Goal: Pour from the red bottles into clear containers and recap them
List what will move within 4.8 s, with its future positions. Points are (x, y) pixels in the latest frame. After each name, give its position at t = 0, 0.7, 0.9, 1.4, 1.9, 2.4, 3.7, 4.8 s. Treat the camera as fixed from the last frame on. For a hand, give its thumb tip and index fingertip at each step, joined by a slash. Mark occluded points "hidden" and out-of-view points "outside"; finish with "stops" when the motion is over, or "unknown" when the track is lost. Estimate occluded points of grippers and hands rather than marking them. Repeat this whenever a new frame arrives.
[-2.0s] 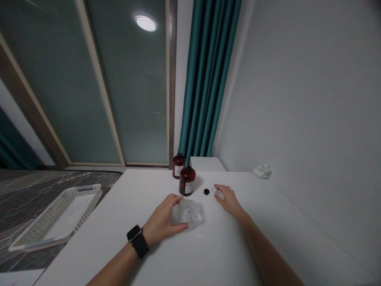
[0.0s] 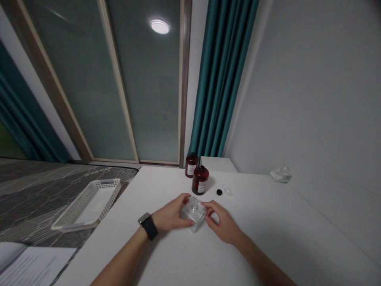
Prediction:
clear square container: (194, 212) (197, 210) (196, 209) (195, 209) (194, 209) (193, 209) (189, 201) (187, 199)
red bottle with white label: (200, 180) (200, 180) (200, 180) (200, 181) (206, 189) (210, 197) (207, 198) (208, 202)
left hand: (191, 224)/(193, 199) (191, 221)/(194, 200) (191, 221)/(193, 199) (191, 220)/(194, 199) (190, 220)/(193, 199) (190, 219)/(192, 198) (192, 211)/(187, 193) (192, 209)/(185, 186)
right hand: (207, 217)/(201, 206) (210, 201)/(206, 197) (208, 181)/(210, 174) (196, 179)/(204, 168) (207, 191)/(205, 174) (206, 202)/(209, 182) (201, 202)/(210, 182) (202, 206)/(209, 185)

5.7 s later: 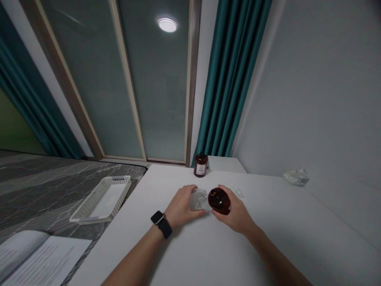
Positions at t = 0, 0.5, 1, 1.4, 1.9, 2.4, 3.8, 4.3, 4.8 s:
clear square container: (199, 201) (204, 206) (203, 208) (203, 212) stops
red bottle with white label: (219, 202) (225, 206) (223, 211) (223, 213) (224, 212) (223, 211) (222, 207) stops
left hand: (203, 213)/(199, 190) (207, 218)/(203, 196) (205, 223)/(202, 196) (206, 227)/(203, 199) (207, 226)/(203, 203) (207, 226)/(203, 203) (206, 224)/(201, 203) stops
right hand: (215, 210)/(217, 186) (224, 216)/(220, 191) (224, 225)/(218, 196) (225, 228)/(216, 199) (226, 224)/(215, 198) (226, 223)/(215, 198) (225, 219)/(211, 194) stops

